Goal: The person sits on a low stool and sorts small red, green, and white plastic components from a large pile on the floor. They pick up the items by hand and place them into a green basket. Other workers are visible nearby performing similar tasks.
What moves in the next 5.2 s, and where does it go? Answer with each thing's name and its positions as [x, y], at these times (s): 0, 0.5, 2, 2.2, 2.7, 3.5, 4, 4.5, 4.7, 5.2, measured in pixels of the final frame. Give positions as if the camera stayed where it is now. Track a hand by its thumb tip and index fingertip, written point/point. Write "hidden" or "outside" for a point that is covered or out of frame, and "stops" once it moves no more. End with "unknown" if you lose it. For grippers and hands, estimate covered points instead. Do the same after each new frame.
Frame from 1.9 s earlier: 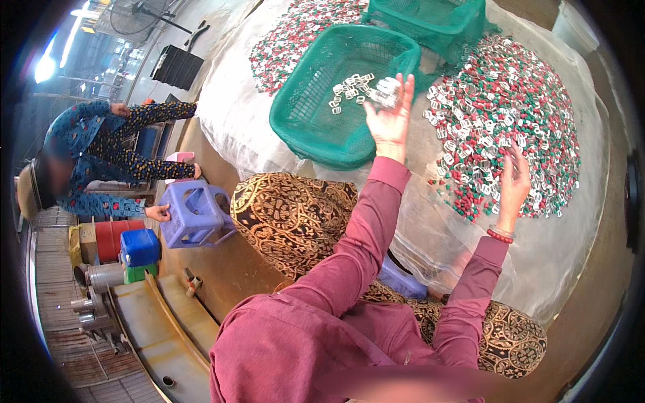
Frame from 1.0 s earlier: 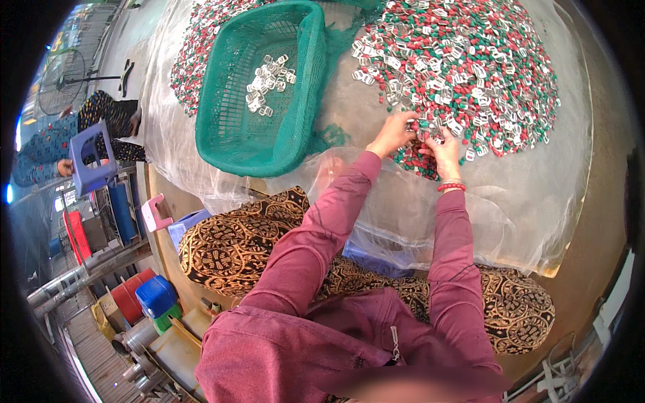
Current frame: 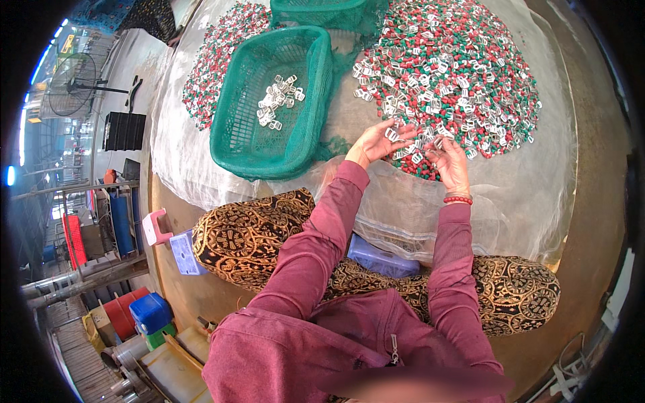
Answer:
handful of silver buckles: [392, 134] [395, 121] [392, 142] [390, 131] hidden hidden hidden hidden hidden hidden
handful of silver buckles: hidden hidden hidden hidden hidden [406, 145] [400, 148] [391, 146] [402, 145] [426, 140]
left hand: [390, 116]/[402, 120] [400, 123]/[396, 132] [398, 134]/[414, 131] [370, 116]/[379, 108] [392, 133]/[395, 122] [406, 151]/[408, 141] [401, 149]/[398, 143] [401, 135]/[399, 139] [410, 154]/[403, 150] [427, 142]/[429, 136]
right hand: [447, 139]/[438, 137] [442, 143]/[434, 141] [400, 145]/[403, 134] [406, 125]/[406, 115] [416, 161]/[419, 132] [444, 150]/[441, 139] [451, 154]/[449, 137] [430, 166]/[435, 159] [436, 153]/[434, 157] [440, 146]/[438, 140]

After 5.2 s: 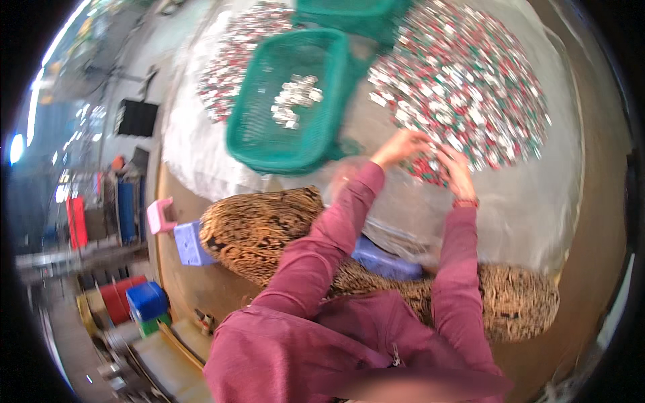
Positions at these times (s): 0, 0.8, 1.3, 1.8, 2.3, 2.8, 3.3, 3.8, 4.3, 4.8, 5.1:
handful of silver buckles: [427, 147] [419, 125] [411, 131] [402, 137] hidden hidden hidden hidden hidden hidden hidden
handful of silver buckles: hidden hidden hidden hidden hidden [409, 135] [425, 141] [427, 135] [432, 138] [424, 138] [421, 141]
left hand: [429, 149]/[431, 143] [417, 134]/[417, 130] [412, 121]/[417, 119] [392, 125]/[402, 120] [389, 117]/[393, 119] [412, 149]/[413, 129] [421, 136]/[424, 126] [426, 140]/[420, 133] [428, 136]/[429, 133] [422, 147]/[417, 143] [423, 147]/[421, 138]
right hand: [441, 154]/[439, 148] [432, 135]/[432, 135] [429, 153]/[428, 134] [429, 125]/[428, 116] [428, 165]/[435, 158] [445, 151]/[440, 145] [433, 144]/[430, 138] [434, 138]/[436, 128] [439, 138]/[435, 131] [427, 143]/[423, 148] [436, 144]/[435, 150]

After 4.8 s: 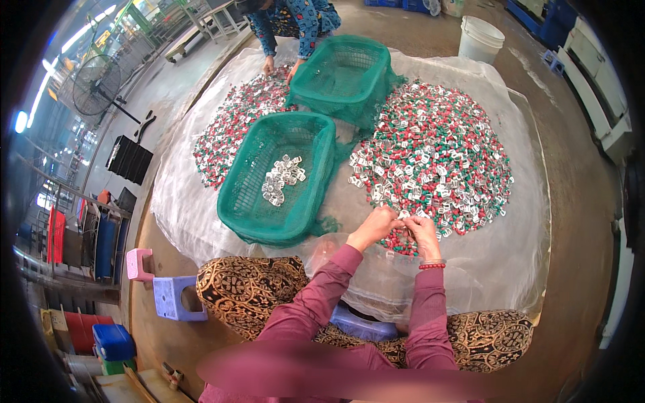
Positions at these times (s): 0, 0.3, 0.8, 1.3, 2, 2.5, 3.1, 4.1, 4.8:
handful of silver buckles: [402, 216] [400, 218] [389, 215] [332, 187] hidden hidden hidden hidden hidden
handful of silver buckles: hidden hidden hidden hidden hidden hidden hidden [383, 223] [394, 214]
small bunch of silver buckles: hidden hidden [417, 220] [416, 213] [427, 241] [458, 247] [439, 234] [422, 234] [427, 237]
left hand: [400, 224]/[396, 221] [401, 223]/[400, 215] [385, 212]/[391, 213] [319, 175]/[332, 169] [340, 162]/[337, 157] [288, 185]/[287, 183] [384, 168]/[382, 164] [386, 203]/[387, 214] [398, 218]/[394, 214]
right hand: [405, 220]/[402, 225] [414, 220]/[412, 225] [420, 212]/[416, 214] [417, 216]/[413, 211] [433, 234]/[435, 234] [462, 238]/[463, 234] [434, 236]/[447, 227] [428, 230]/[424, 226] [432, 228]/[429, 227]

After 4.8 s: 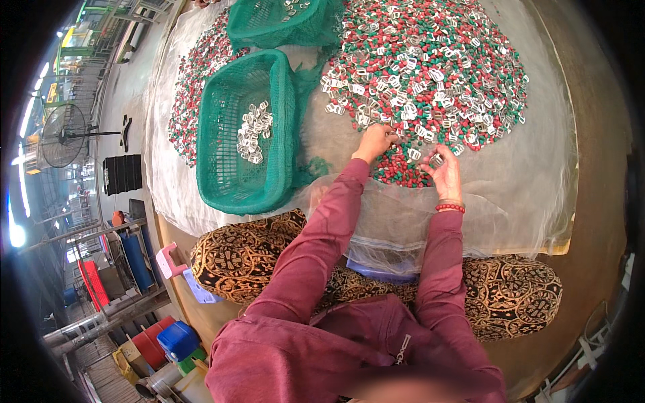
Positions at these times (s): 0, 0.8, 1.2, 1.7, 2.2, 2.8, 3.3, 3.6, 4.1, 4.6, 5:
handful of silver buckles: [391, 135] [379, 138] [372, 140] [387, 135] [387, 138] [367, 140] [390, 139] [374, 138] [383, 139] [387, 146] [413, 133]
small bunch of silver buckles: [435, 160] hidden hidden [470, 162] [463, 156] [457, 154] [453, 152] [452, 152] [421, 130] [427, 153] hidden
left hand: [396, 139]/[391, 134] [398, 143]/[394, 134] [365, 121]/[381, 127] [401, 152]/[395, 141] [389, 159]/[387, 152] [370, 124]/[371, 123] [394, 144]/[391, 143] [383, 130]/[381, 128] [390, 143]/[381, 141] [392, 129]/[395, 126] [408, 137]/[410, 129]
right hand: [439, 149]/[436, 147] [414, 164]/[419, 159] [414, 173]/[419, 164] [481, 158]/[474, 156] [453, 155]/[460, 156] [450, 163]/[456, 164] [446, 150]/[455, 147] [458, 137]/[450, 144] [418, 133]/[425, 126] [424, 136]/[421, 140] [424, 129]/[421, 129]

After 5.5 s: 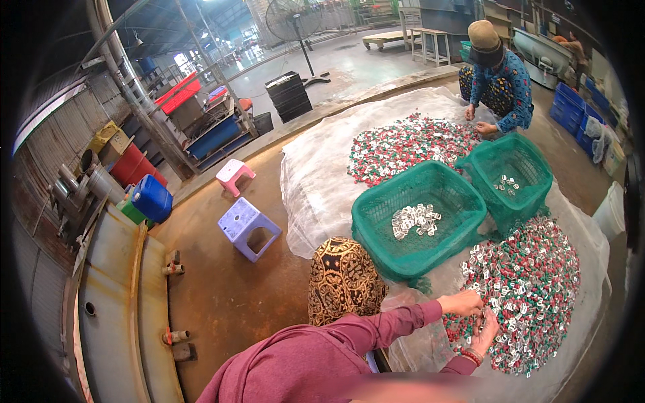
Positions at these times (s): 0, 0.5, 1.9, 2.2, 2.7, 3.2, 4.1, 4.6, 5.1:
handful of silver buckles: hidden hidden hidden hidden [476, 325] [469, 312] [471, 304] [475, 311] [476, 311]
left hand: [478, 315]/[475, 310] [484, 312]/[484, 307] [471, 260]/[480, 247] [466, 292]/[485, 273] [471, 319]/[477, 311] [467, 316]/[471, 312] [472, 302]/[474, 302] [472, 306]/[477, 301] [475, 308]/[482, 305]
right hand: [490, 311]/[488, 309] [491, 319]/[491, 315] [480, 352]/[505, 350] [465, 332]/[496, 317] [476, 334]/[483, 328] [482, 333]/[486, 328] [478, 309]/[474, 304] [483, 318]/[477, 312] [476, 320]/[477, 316]

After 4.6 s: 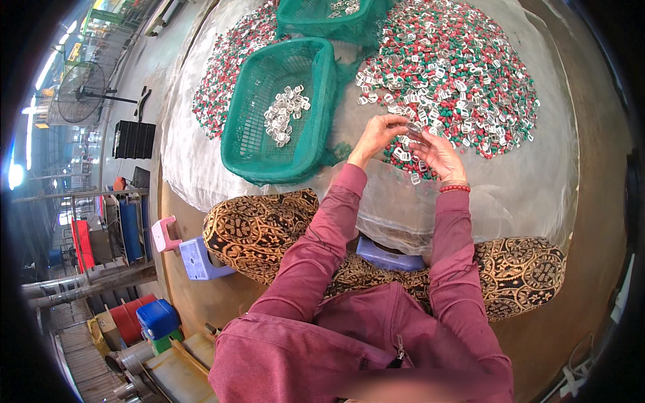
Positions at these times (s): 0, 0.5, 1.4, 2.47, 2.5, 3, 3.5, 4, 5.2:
handful of silver buckles: hidden hidden hidden [415, 122] [415, 123] [384, 121] [422, 123] [402, 114] [405, 143]
left hand: [405, 131]/[406, 123] [408, 131]/[413, 123] [399, 156]/[391, 149] [412, 125]/[413, 117] [411, 125]/[412, 118] [383, 100]/[392, 106] [424, 136]/[415, 125] [398, 109]/[395, 107] [386, 120]/[411, 122]
right hand: [428, 131]/[416, 131] [423, 139]/[420, 134] [429, 152]/[434, 143] [434, 131]/[430, 123] [434, 132]/[430, 125] [455, 129]/[453, 126] [434, 124]/[433, 120] [420, 110]/[416, 108] [402, 122]/[395, 117]

